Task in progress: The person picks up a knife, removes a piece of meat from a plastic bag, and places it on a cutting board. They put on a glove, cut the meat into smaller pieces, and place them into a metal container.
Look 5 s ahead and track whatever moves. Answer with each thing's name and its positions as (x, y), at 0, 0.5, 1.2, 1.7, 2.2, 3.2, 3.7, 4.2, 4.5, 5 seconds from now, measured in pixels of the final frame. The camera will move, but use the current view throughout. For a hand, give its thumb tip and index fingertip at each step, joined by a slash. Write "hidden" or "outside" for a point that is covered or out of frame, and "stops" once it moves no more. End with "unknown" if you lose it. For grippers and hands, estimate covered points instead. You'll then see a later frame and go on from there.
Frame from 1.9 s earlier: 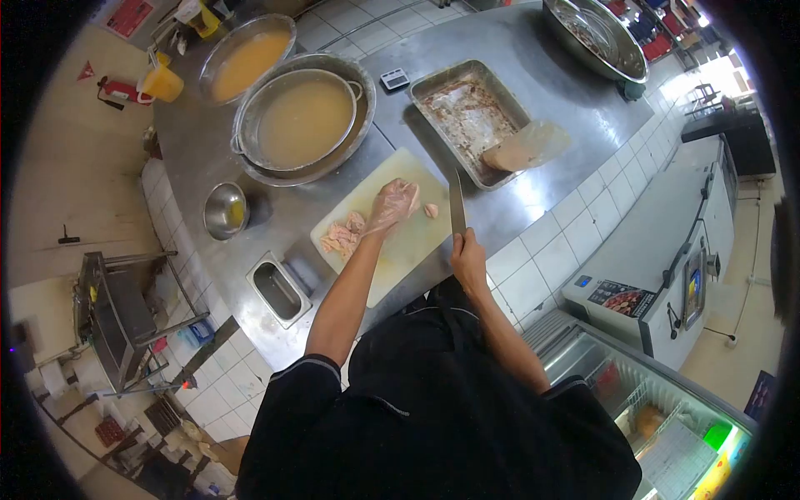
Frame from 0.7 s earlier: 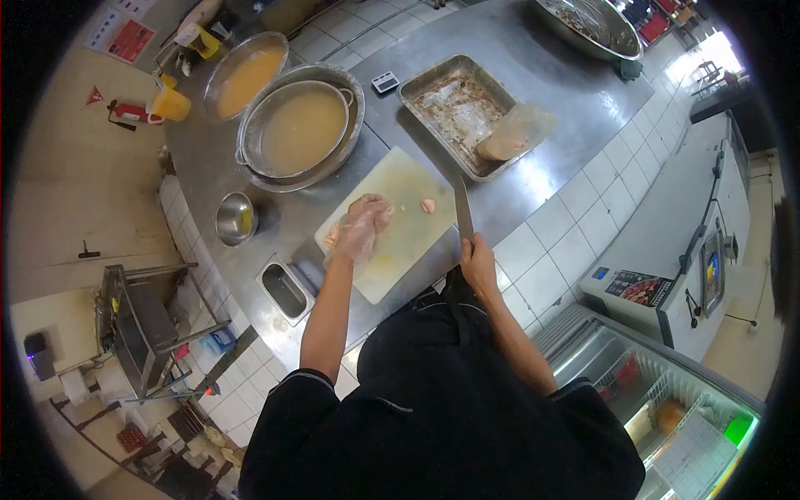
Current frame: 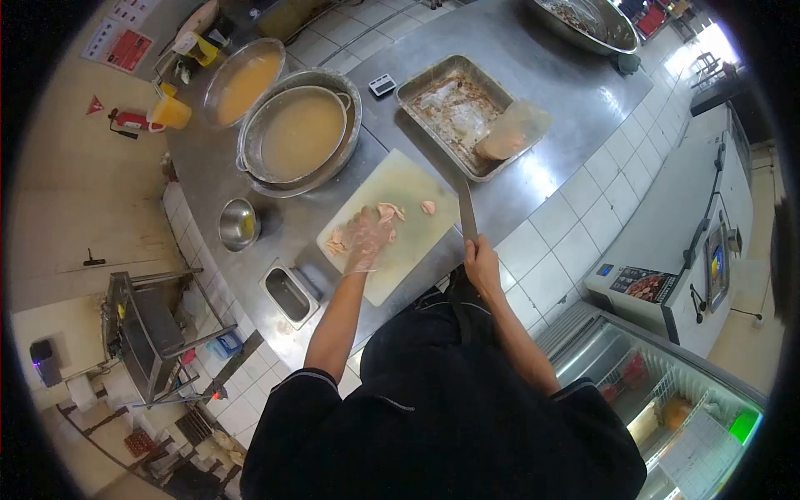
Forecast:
kitchen knife: (468, 215) (467, 216) (465, 220) (465, 225) (464, 225) (468, 223) (467, 225) (466, 226) (462, 225) (420, 235)
large raw chicken piece: (385, 219) (385, 226) (374, 216) (392, 217) (396, 214) (379, 204) (376, 208) (389, 205) (388, 202) (381, 211)
left hand: (389, 217)/(372, 212) (387, 218)/(390, 221) (372, 211)/(376, 207) (403, 253)/(400, 246) (383, 219)/(373, 217) (378, 194)/(375, 193) (365, 184)/(363, 184) (389, 178)/(388, 180) (364, 197)/(365, 199) (352, 211)/(353, 215)
right hand: (470, 241)/(473, 245) (469, 242)/(474, 246) (468, 245)/(473, 248) (469, 246)/(473, 248) (467, 248)/(473, 252) (473, 246)/(477, 250) (472, 240)/(476, 243) (471, 252)/(476, 253) (468, 253)/(473, 254) (435, 260)/(441, 259)

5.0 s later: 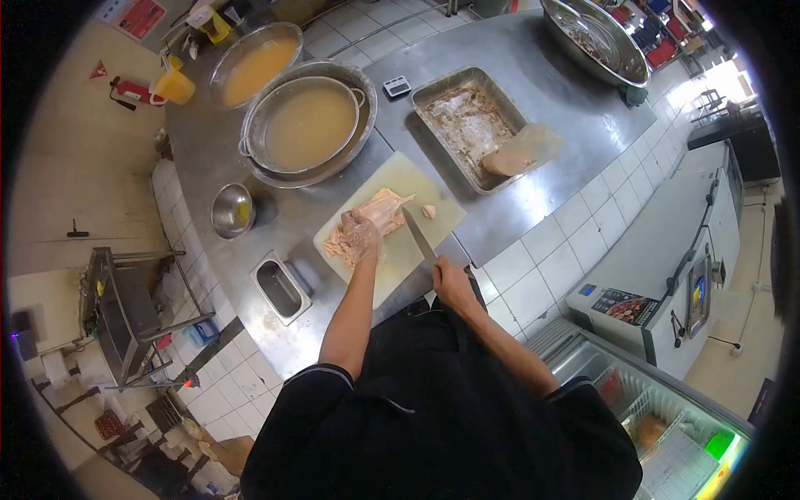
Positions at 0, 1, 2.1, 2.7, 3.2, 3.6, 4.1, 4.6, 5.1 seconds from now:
kitchen knife: (421, 241) (423, 237) (420, 239) (421, 234) (423, 181) (434, 202) (442, 212) (456, 211) (415, 224)
large raw chicken piece: (384, 212) (385, 217) (373, 226) (380, 222) (384, 220) (385, 222) (377, 213) (396, 193) (379, 215)
left hand: (355, 210)/(354, 214) (368, 213)/(356, 224) (374, 264)/(359, 252) (377, 219)/(363, 213) (387, 223)/(388, 202) (383, 217)/(379, 211) (365, 198)/(364, 191) (374, 175)/(372, 177) (358, 209)/(355, 209)
right hand: (434, 267)/(440, 267) (436, 264)/(442, 262) (434, 265)/(440, 264) (436, 263)/(442, 263) (439, 206)/(445, 207) (448, 228)/(454, 232) (453, 240)/(458, 245) (464, 240)/(469, 247) (430, 250)/(434, 250)

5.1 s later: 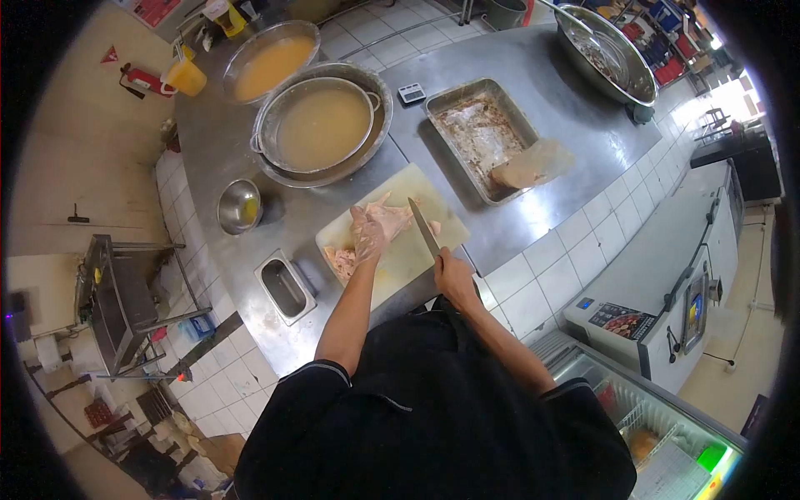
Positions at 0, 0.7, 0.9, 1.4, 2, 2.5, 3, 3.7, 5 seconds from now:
kitchen knife: (425, 231) (419, 225) (405, 206) (394, 194) (415, 228) (421, 237) (405, 208) (402, 204) (400, 199)
large raw chicken piece: (389, 220) (377, 222) (373, 222) stops
left hand: (368, 213)/(365, 212) (379, 225)/(375, 217) (394, 228)/(392, 220) stops
right hand: (438, 257)/(442, 258) (430, 253)/(433, 251) (417, 232)/(421, 226) (408, 222)/(411, 206) (426, 263)/(428, 256) (432, 267)/(437, 266) (417, 238)/(421, 232) (419, 239)/(419, 230) (413, 229)/(416, 207)

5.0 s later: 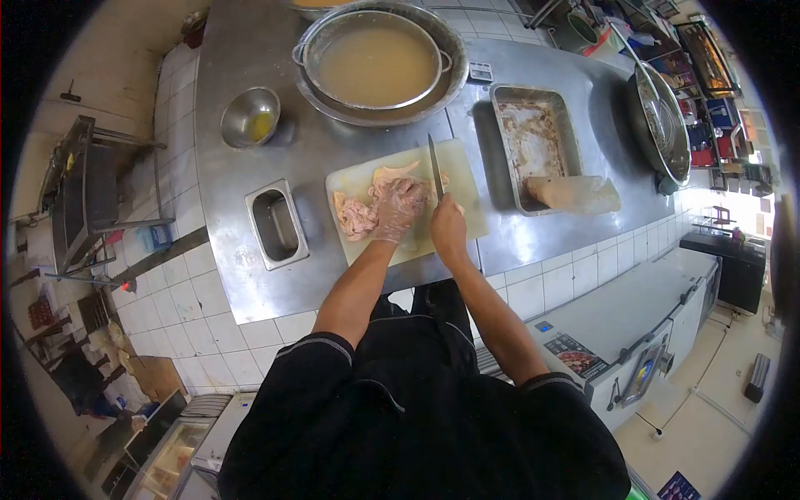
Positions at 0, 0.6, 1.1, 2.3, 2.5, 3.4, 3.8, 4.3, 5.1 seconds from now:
kitchen knife: (436, 171) (437, 188) (452, 204) (506, 199) (487, 197) (493, 204) (504, 212) (525, 221) (520, 219)
large raw chicken piece: (395, 185) (394, 184) (396, 186) (409, 190) (409, 190) (409, 190) (409, 188) (409, 192) (464, 184)
left hand: (420, 200)/(422, 189) (418, 198)/(420, 190) (421, 198)/(424, 190) (418, 201)/(413, 197) (315, 204)/(309, 199) (343, 229)/(323, 220) (395, 179)/(388, 164) (398, 183)/(390, 176) (464, 170)/(455, 173)
right hand: (439, 207)/(450, 186) (440, 232)/(444, 221) (450, 237)/(456, 235) (507, 234)/(508, 233) (494, 233)/(497, 230) (500, 241)/(502, 240) (510, 249)/(511, 245) (525, 258)/(526, 259) (522, 254)/(523, 254)

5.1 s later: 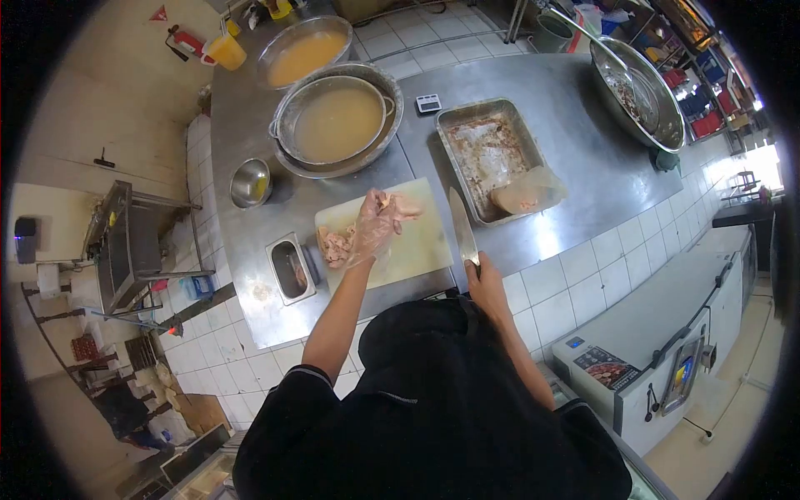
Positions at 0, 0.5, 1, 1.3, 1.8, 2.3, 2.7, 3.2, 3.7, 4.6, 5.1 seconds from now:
kitchen knife: (462, 229) (435, 230) (428, 224) (427, 215) (411, 208) (407, 190) (410, 200) (422, 248) (415, 201) (427, 235) (414, 201)
large raw chicken piece: (398, 209) (397, 228) stops
left hand: (392, 197)/(385, 201) (373, 239)/(370, 238) (386, 239)/(381, 228) (379, 249)/(376, 238) (399, 242)/(398, 226) (401, 244)/(400, 222) (404, 242)/(401, 218) (405, 240)/(402, 217) (404, 240)/(401, 216) (402, 237)/(397, 214) (407, 245)/(411, 233)
right hand: (469, 262)/(475, 262) (448, 253)/(453, 255) (431, 245)/(430, 253) (431, 247)/(436, 249) (415, 234)/(421, 239) (412, 223)/(415, 222) (416, 232)/(420, 232) (424, 280)/(429, 281) (419, 235)/(423, 227) (431, 266)/(436, 268) (418, 234)/(425, 226)

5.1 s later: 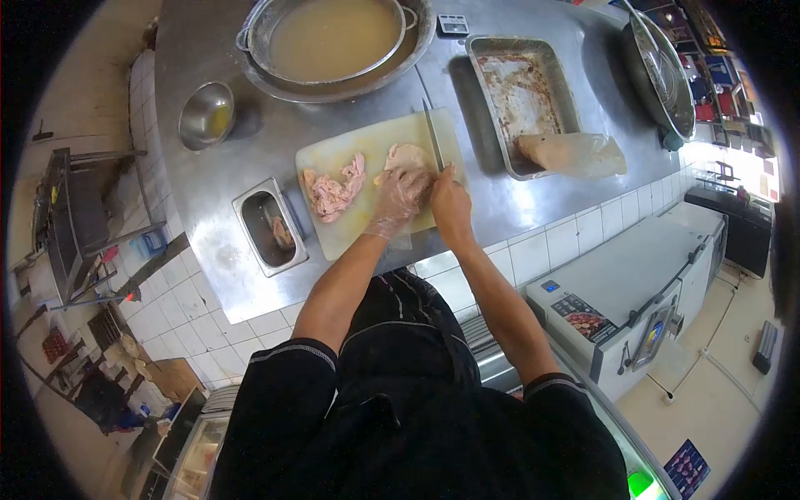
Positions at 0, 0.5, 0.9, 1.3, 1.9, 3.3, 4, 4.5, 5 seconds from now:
kitchen knife: (435, 140) (443, 188) (443, 180) (465, 166) (498, 187) (404, 161) (417, 224) (446, 178) (464, 206)
large raw chicken piece: (405, 166) (408, 166) (408, 170) (408, 175) (419, 179) (386, 210) stops
left hand: (422, 192)/(428, 179) (428, 178)/(432, 173) (425, 189)/(432, 187) (425, 166)/(420, 146) (421, 162)/(420, 160) (398, 208)/(398, 197) (396, 210)/(401, 201) (400, 210)/(404, 204) (403, 205)/(401, 189)
right hand: (440, 182)/(446, 171) (446, 232)/(451, 231) (449, 220)/(455, 219) (462, 202)/(464, 207) (501, 224)/(499, 227) (411, 202)/(418, 198) (419, 268)/(425, 266) (445, 219)/(451, 220) (460, 243)/(460, 246)

